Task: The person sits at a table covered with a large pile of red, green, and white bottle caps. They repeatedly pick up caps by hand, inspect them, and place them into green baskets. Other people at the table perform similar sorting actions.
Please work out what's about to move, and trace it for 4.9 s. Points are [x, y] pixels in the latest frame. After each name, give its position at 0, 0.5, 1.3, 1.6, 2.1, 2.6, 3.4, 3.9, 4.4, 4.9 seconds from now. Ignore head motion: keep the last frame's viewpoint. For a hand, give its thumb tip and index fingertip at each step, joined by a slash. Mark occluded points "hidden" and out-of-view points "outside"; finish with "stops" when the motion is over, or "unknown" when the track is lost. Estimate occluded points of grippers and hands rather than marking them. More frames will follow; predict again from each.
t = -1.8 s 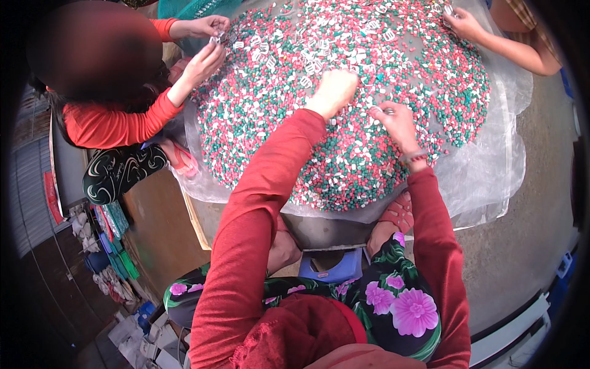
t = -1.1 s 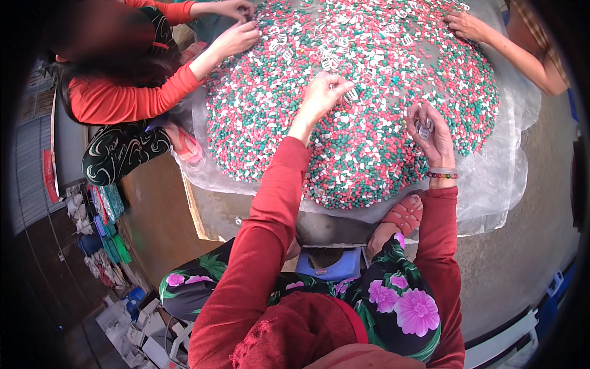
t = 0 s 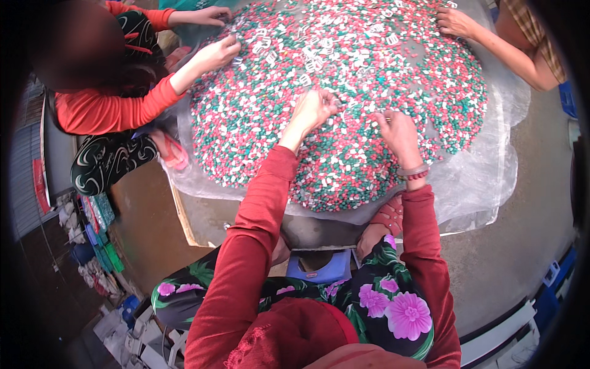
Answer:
bunch of silver metal buckles: [329, 101] [321, 107] [321, 107] [321, 107] [366, 114] [361, 111] [353, 156] [342, 89] hidden hidden
bunch of silver metal buckles: hidden [429, 128] [397, 106] [387, 99] [393, 121] [385, 121] [419, 151] hidden hidden hidden
left hand: [342, 110]/[330, 106] [326, 90]/[324, 89] [338, 102]/[333, 102] [323, 86]/[328, 91] [380, 114]/[377, 107] [364, 110]/[361, 104] [352, 136]/[363, 135] [319, 67]/[336, 58] [358, 69]/[363, 65] [322, 106]/[320, 100]
right hand: [375, 115]/[382, 120] [431, 119]/[419, 110] [370, 104]/[376, 104] [384, 99]/[381, 89] [388, 102]/[385, 96] [376, 120]/[371, 107] [429, 125]/[415, 125] [392, 128]/[383, 111] [402, 100]/[414, 75] [355, 110]/[348, 103]

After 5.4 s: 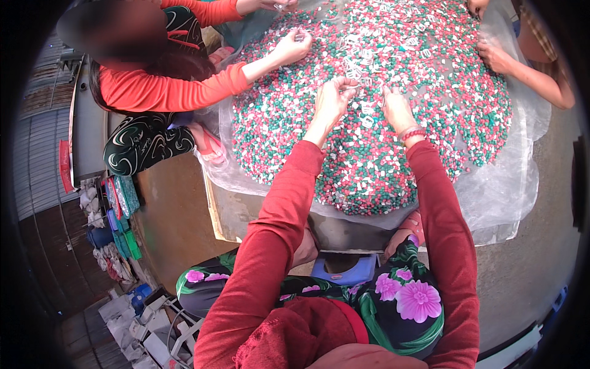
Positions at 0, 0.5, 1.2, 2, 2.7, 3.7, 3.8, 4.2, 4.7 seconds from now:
bunch of silver metal buckles: hidden [417, 107] [421, 114] [425, 122] hidden hidden hidden [419, 103] hidden
left hand: [356, 91]/[355, 83] [369, 113]/[363, 106] [341, 81]/[341, 86] [347, 74]/[345, 72] [339, 71]/[344, 71] [316, 64]/[337, 73] [322, 62]/[340, 73] [376, 96]/[375, 85] [338, 64]/[348, 68]
right hand: [385, 104]/[386, 87] [416, 105]/[417, 98] [389, 116]/[390, 107] [422, 98]/[411, 96] [394, 119]/[395, 117] [381, 100]/[385, 98] [388, 102]/[391, 104] [404, 100]/[406, 100] [411, 84]/[407, 77]

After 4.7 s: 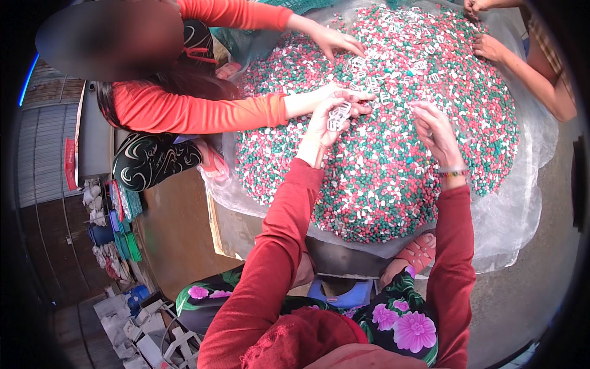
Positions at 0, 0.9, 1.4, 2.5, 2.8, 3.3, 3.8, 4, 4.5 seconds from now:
bunch of silver metal buckles: [338, 117] hidden hidden hidden [382, 136] [393, 139] [404, 141] [400, 147] [391, 161]
bunch of silver metal buckles: hidden hidden [435, 156] [415, 164] [417, 160] [421, 155] [425, 150] [424, 154] [426, 173]
left hand: [341, 92]/[351, 96] [377, 116]/[376, 104] [375, 126]/[372, 123] [397, 137]/[400, 128] [397, 136]/[393, 131] [404, 164]/[408, 154] [416, 152]/[418, 138] [413, 151]/[414, 139] [405, 159]/[405, 151]
right hand: [415, 113]/[411, 104] [412, 143]/[415, 151] [436, 142]/[427, 134] [417, 139]/[404, 136] [422, 138]/[412, 138] [417, 156]/[418, 164] [428, 147]/[424, 143] [427, 150]/[423, 143] [424, 158]/[419, 149]

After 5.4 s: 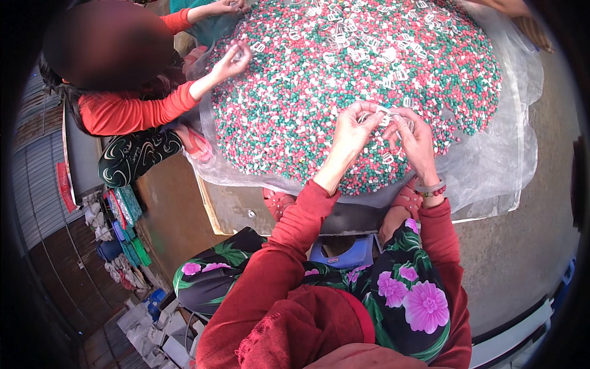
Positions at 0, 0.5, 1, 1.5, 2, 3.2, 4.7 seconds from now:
bunch of silver metal buckles: [367, 115] [376, 136] [379, 136] [383, 136] hidden hidden hidden
bunch of silver metal buckles: [404, 124] [414, 121] [422, 118] [429, 116] [428, 79] hidden hidden
left hand: [382, 113]/[379, 108] [378, 115]/[380, 115] [395, 145]/[389, 148] [384, 133]/[385, 135] [400, 71]/[393, 72] outside [357, 106]/[356, 86]
right hand: [394, 118]/[387, 112] [385, 152]/[376, 144] [434, 106]/[431, 114] [426, 93]/[420, 97] [416, 73]/[421, 81] [448, 87]/[457, 67] [406, 89]/[402, 85]

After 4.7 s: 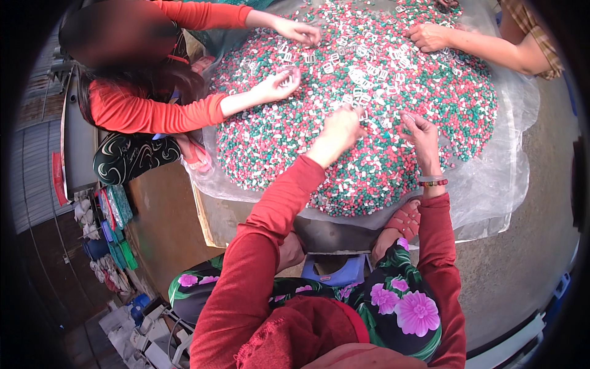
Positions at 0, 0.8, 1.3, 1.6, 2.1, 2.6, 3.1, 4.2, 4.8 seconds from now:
bunch of silver metal buckles: hidden [403, 124] [405, 133] [406, 138] [407, 147] [444, 142] hidden [424, 134] [403, 144]
bunch of silver metal buckles: hidden hidden hidden hidden hidden [348, 91] [341, 79] [360, 89] [376, 122]
left hand: [357, 130]/[357, 109] [362, 131]/[353, 129] [353, 141]/[344, 130] [341, 110]/[345, 103] [341, 94]/[333, 83] [332, 84]/[340, 72] [346, 49]/[346, 64] [375, 100]/[371, 95] [388, 128]/[389, 119]
right hand: [406, 116]/[402, 110] [403, 107]/[398, 110] [359, 115]/[362, 107] [417, 135]/[410, 123] [414, 127]/[402, 119] [442, 131]/[436, 117] [395, 84]/[401, 70] [420, 117]/[418, 120] [401, 130]/[395, 125]

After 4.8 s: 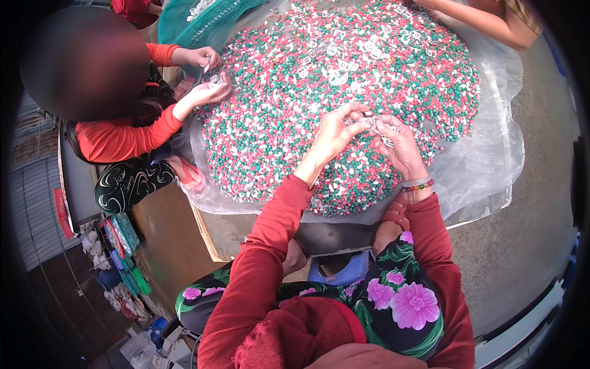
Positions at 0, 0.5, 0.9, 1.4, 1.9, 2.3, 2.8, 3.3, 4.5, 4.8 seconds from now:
bunch of silver metal buckles: [385, 136] [385, 136] [385, 136] [418, 143] hidden hidden hidden hidden hidden hidden
bunch of silver metal buckles: [355, 119] [357, 122] [358, 124] [338, 108] [319, 103] [304, 100] hidden hidden hidden hidden
left hand: [367, 123]/[368, 113] [366, 137]/[368, 131] [371, 136]/[367, 128] [342, 85]/[350, 98] [332, 114]/[323, 110] [304, 78]/[313, 77] [313, 82]/[314, 85] [349, 83]/[352, 73] [329, 97]/[324, 103] [330, 112]/[327, 113]
right hand: [381, 123]/[375, 119] [378, 130]/[374, 130] [384, 124]/[378, 122] [413, 114]/[414, 130] [356, 88]/[354, 77] [357, 122]/[357, 105] [349, 102]/[351, 93] [378, 85]/[373, 82] [354, 94]/[355, 102] [371, 101]/[380, 110]

